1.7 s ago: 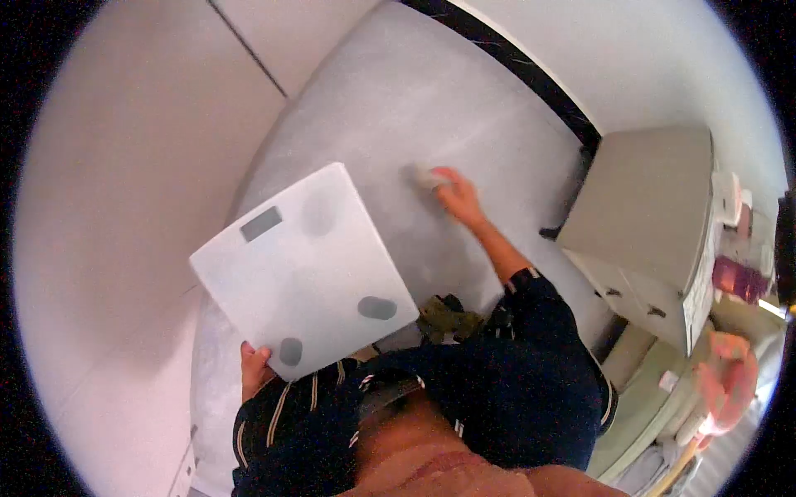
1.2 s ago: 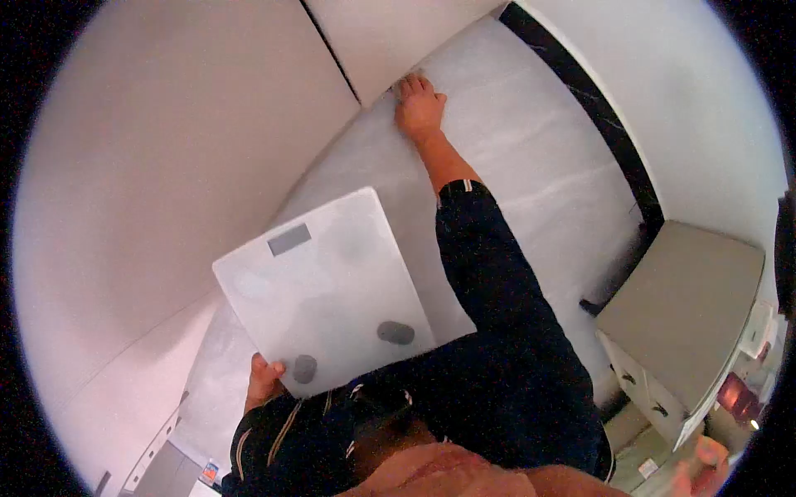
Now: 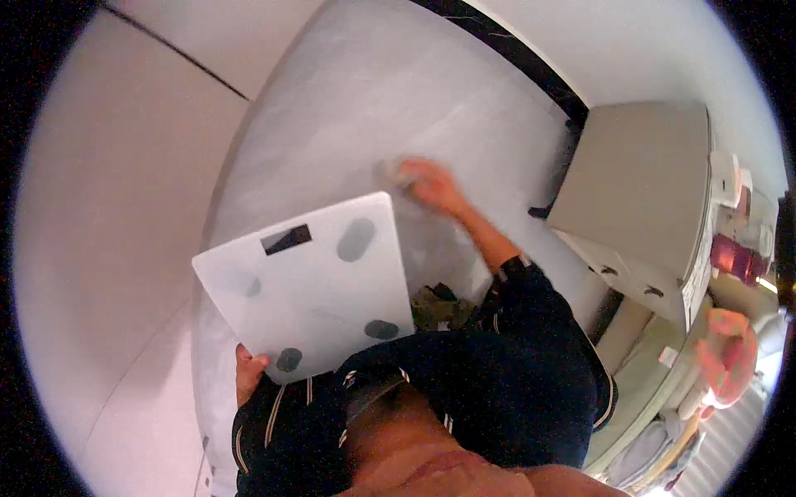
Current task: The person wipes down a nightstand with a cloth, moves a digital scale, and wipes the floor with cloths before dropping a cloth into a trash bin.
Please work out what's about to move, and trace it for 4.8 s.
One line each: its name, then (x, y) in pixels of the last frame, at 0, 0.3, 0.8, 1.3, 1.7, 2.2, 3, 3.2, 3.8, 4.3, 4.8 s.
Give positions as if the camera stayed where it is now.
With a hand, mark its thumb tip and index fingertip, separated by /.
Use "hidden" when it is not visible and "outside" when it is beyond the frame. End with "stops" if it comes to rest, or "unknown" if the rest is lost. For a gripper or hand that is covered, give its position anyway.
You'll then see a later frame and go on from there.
white digital scale: (311, 285) (333, 270) (329, 267) (341, 274) (338, 278) (413, 251) (409, 185) (410, 180) (413, 185) (413, 204) (413, 204)
beige cloth: (396, 171) (472, 127) (526, 164) (458, 204) (396, 125) (489, 233) (520, 174) (508, 99) (516, 212) (455, 320) (488, 322)
left hand: (273, 363)/(268, 339) (279, 351)/(266, 323) (287, 348)/(273, 322) (299, 355)/(285, 327) (306, 356)/(290, 331) (345, 289)/(343, 271) (353, 188)/(351, 179) (351, 188)/(347, 177) (349, 222)/(337, 197) (349, 363)/(345, 344) (333, 444)/(328, 430)
right hand: (416, 193)/(410, 173) (472, 145)/(468, 130) (526, 181)/(525, 165) (473, 220)/(466, 205) (412, 147)/(408, 134) (495, 250)/(493, 238) (526, 187)/(528, 172) (515, 111)/(510, 96) (507, 226)/(513, 208) (456, 331)/(453, 320) (490, 325)/(496, 311)

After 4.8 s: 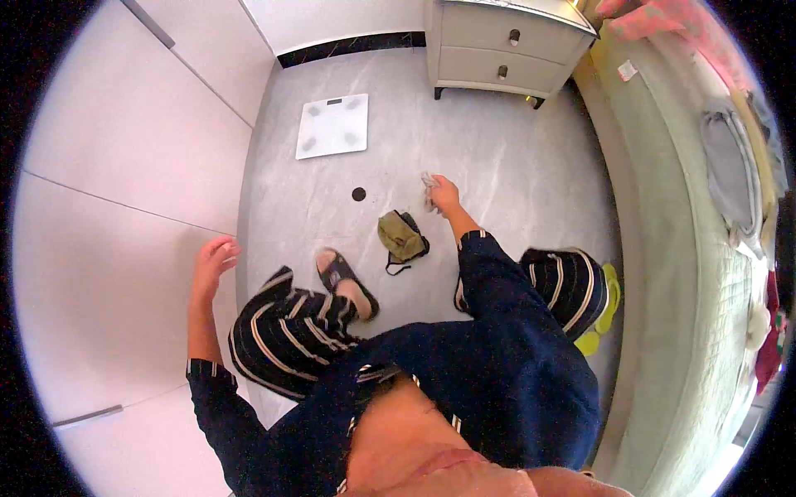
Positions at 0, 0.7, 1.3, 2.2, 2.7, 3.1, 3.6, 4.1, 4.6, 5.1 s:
beige cloth: (429, 191) (435, 146) (440, 86) (422, 89) (394, 152) (437, 156) (428, 156) (480, 196) (506, 216) (423, 177)
olive green cloth with black trim: (402, 236) (402, 236) (402, 236) (402, 236) (402, 236) (402, 236) (402, 236) (388, 250) (358, 285) (377, 292)
left hand: (229, 245)/(233, 238) (306, 221)/(298, 215) (303, 210)/(287, 195) (300, 210)/(285, 199) (302, 208)/(288, 197) (302, 209)/(289, 200) (302, 210)/(289, 200) (409, 252)/(410, 227) (360, 292)/(371, 279) (346, 201)/(348, 189)
right hand: (430, 190)/(431, 178) (440, 151)/(438, 142) (436, 98)/(436, 86) (423, 97)/(419, 88) (407, 171)/(392, 160) (456, 162)/(444, 153) (440, 175)/(426, 162) (488, 210)/(485, 198) (493, 226)/(498, 213) (430, 189)/(424, 176)

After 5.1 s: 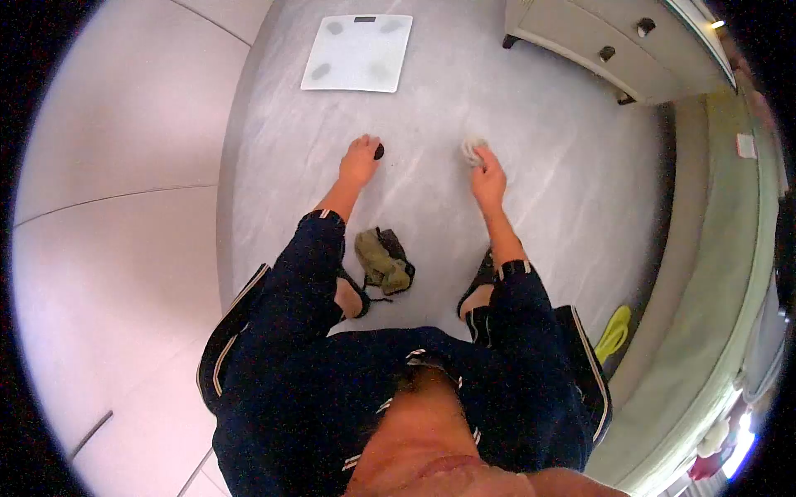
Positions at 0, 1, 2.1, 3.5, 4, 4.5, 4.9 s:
beige cloth: (473, 150) (492, 224) hidden (522, 64) (356, 129) (402, 31) (336, 129)
olive green cloth with black trim: (383, 260) (383, 260) (383, 260) (435, 187) (297, 182) (292, 156) (288, 147)
small black disc: (377, 150) (210, 487) hidden hidden hidden hidden hidden
left hand: (374, 161)/(377, 146) (202, 475)/(197, 453) outside (440, 206)/(445, 178) (307, 178)/(290, 163) (304, 150)/(289, 134) (301, 140)/(289, 127)
right hand: (477, 168)/(474, 149) (479, 225)/(475, 209) (444, 195)/(441, 186) (516, 76)/(523, 63) (379, 127)/(365, 120) (398, 41)/(403, 28) (350, 130)/(340, 125)

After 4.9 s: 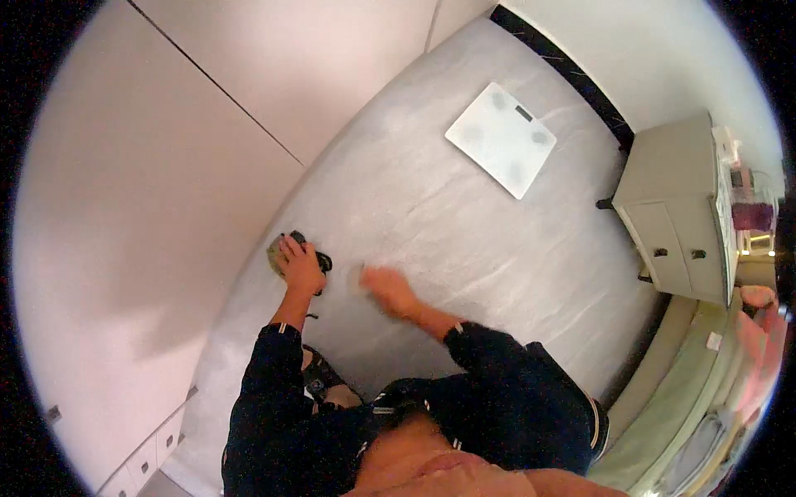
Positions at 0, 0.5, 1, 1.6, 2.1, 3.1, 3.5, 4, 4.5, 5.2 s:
beige cloth: (361, 278) (469, 196) (471, 187) (473, 188) (476, 202) (405, 329) (412, 363) (422, 384) (423, 387) (447, 368)
olive green cloth with black trim: (295, 257) (293, 246) (436, 77) (336, 171) (252, 288) (374, 298) (381, 356) (363, 381) (361, 359) (345, 321)
left hand: (316, 268)/(303, 244) (296, 252)/(296, 234) (433, 79)/(442, 70) (341, 178)/(355, 156) (264, 299)/(258, 275) (385, 325)/(393, 309) (374, 379)/(382, 368) (369, 384)/(360, 368) (338, 361)/(356, 349) (338, 327)/(316, 308)
right hand: (375, 284)/(366, 276) (475, 213)/(476, 194) (477, 209)/(478, 187) (478, 210)/(479, 188) (478, 221)/(480, 205) (407, 341)/(404, 326) (413, 359)/(416, 347) (422, 379)/(433, 373) (452, 385)/(442, 375) (455, 375)/(478, 366)

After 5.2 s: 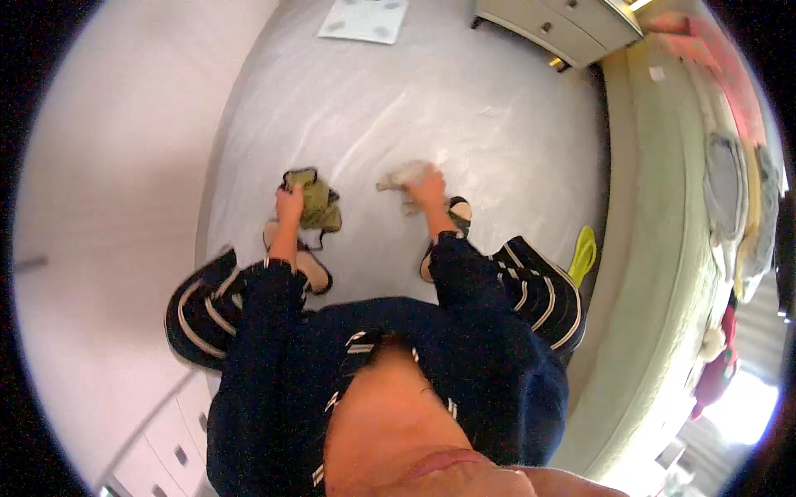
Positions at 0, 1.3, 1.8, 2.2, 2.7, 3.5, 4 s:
beige cloth: (404, 180) (416, 151) (389, 137) (426, 122) (495, 58) (432, 94) (408, 133)
olive green cloth with black trim: (312, 200) (312, 201) (311, 198) (338, 152) (369, 108) (372, 112) (383, 127)
left hand: (300, 183)/(281, 185) (317, 206)/(308, 172) (314, 202)/(308, 170) (331, 146)/(339, 127) (367, 116)/(378, 101) (373, 118)/(383, 106) (380, 130)/(395, 118)
right hand: (414, 182)/(431, 168) (422, 140)/(412, 131) (392, 146)/(388, 133) (434, 113)/(433, 107) (502, 51)/(507, 50) (437, 91)/(435, 79) (409, 132)/(405, 115)

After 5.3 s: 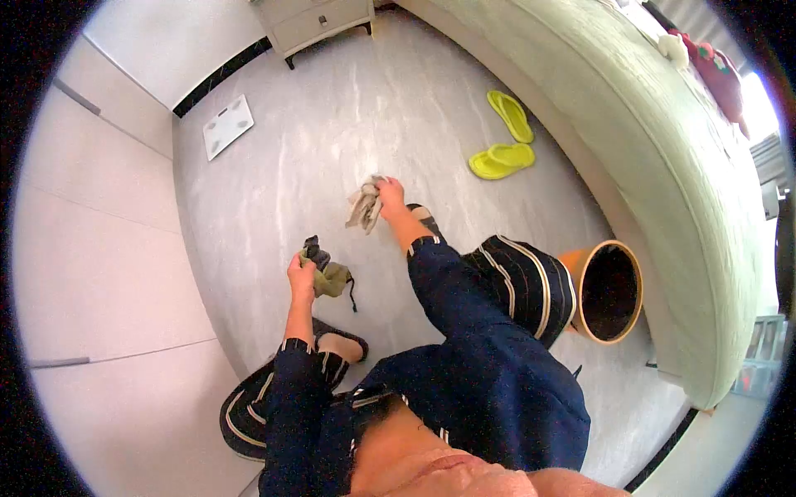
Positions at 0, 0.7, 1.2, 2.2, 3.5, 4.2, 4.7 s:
beige cloth: (366, 204) (468, 144) (407, 110) (398, 252) (373, 221) (371, 159) (350, 276)
olive green cloth with black trim: (326, 271) (335, 224) (335, 223) (348, 282) (350, 299) (347, 301) (360, 303)
left hand: (313, 263)/(312, 251) (332, 222)/(333, 206) (336, 229)/(336, 211) (362, 286)/(347, 259) (365, 313)/(343, 284) (345, 307)/(343, 290) (357, 315)/(359, 298)
right hand: (382, 180)/(382, 176) (474, 127)/(486, 123) (404, 112)/(408, 105) (366, 266)/(352, 248) (372, 215)/(372, 209) (376, 164)/(379, 152) (357, 271)/(350, 264)

